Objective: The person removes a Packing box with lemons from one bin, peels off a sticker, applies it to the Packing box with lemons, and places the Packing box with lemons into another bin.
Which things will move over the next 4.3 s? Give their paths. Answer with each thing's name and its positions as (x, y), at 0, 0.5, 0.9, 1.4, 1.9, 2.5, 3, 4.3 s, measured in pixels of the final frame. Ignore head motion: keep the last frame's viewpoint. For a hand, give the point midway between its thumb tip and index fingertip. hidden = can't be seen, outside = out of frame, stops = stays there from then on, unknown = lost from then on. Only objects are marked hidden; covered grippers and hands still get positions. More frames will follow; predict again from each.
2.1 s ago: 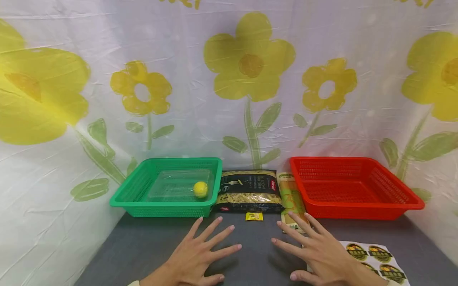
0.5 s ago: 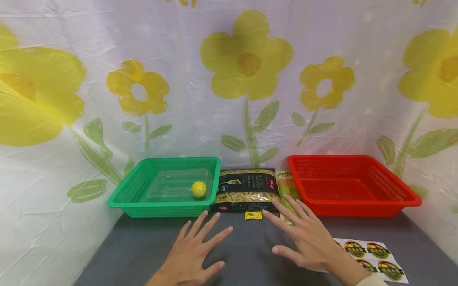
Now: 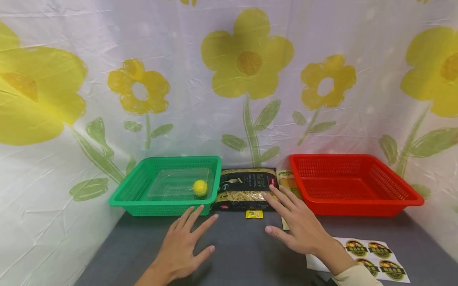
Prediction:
left hand: (211, 227) (183, 210) (165, 207) (160, 202) stops
right hand: (258, 209) (243, 203) (225, 200) (212, 197) (209, 181) (199, 169) (194, 166) (197, 175)

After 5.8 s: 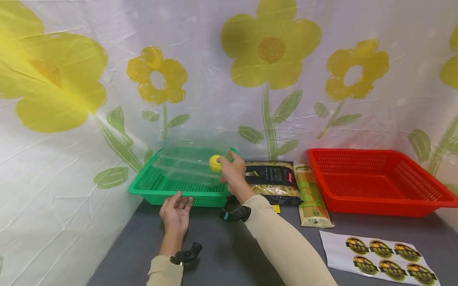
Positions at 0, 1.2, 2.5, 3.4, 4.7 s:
clear plastic packing box with lemon: (193, 164) (233, 170) (269, 208) (270, 228) (273, 228)
left hand: (173, 193) (173, 193) (174, 192) (174, 192) (215, 206)
right hand: (220, 152) (262, 165) (299, 200) (297, 217) (318, 213)

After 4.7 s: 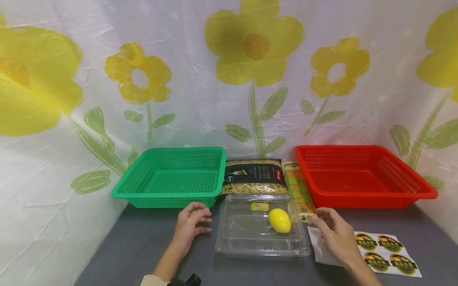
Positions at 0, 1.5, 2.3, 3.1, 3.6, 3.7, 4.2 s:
round black and yellow sticker: (343, 240) (343, 240) (345, 240) (340, 233) (318, 213) (312, 211) (287, 204)
left hand: (203, 207) (218, 213) stops
right hand: (306, 210) (332, 235) (332, 236) (331, 227) (310, 209) (305, 206) (281, 199)

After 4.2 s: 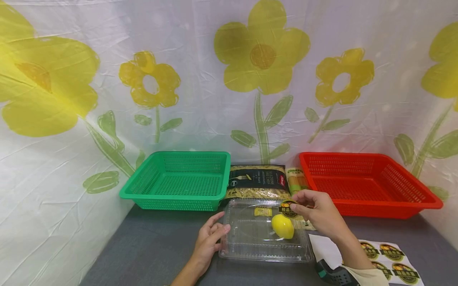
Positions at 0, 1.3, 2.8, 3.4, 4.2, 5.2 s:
clear plastic packing box with lemon: (265, 231) (265, 231) (265, 231) (266, 231) (269, 227) (285, 187)
round black and yellow sticker: (289, 209) (262, 220) (262, 219) (262, 219) (264, 216) (280, 175)
left hand: (222, 217) (222, 217) (222, 216) (223, 220) (226, 220) (241, 182)
right hand: (284, 204) (257, 215) (272, 199) (366, 184) unknown

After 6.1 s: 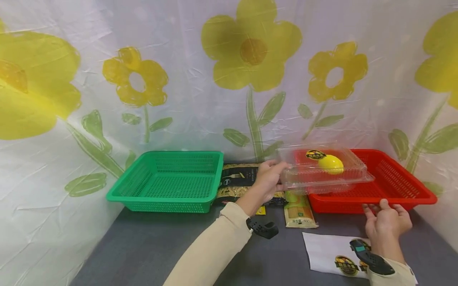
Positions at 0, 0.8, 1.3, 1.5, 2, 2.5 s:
clear plastic packing box with lemon: (322, 168) (343, 170) (342, 175) (342, 176) (341, 176) (344, 180)
round black and yellow sticker: (316, 155) (341, 158) (344, 168) (345, 172) stops
left hand: (282, 162) (311, 162) unknown

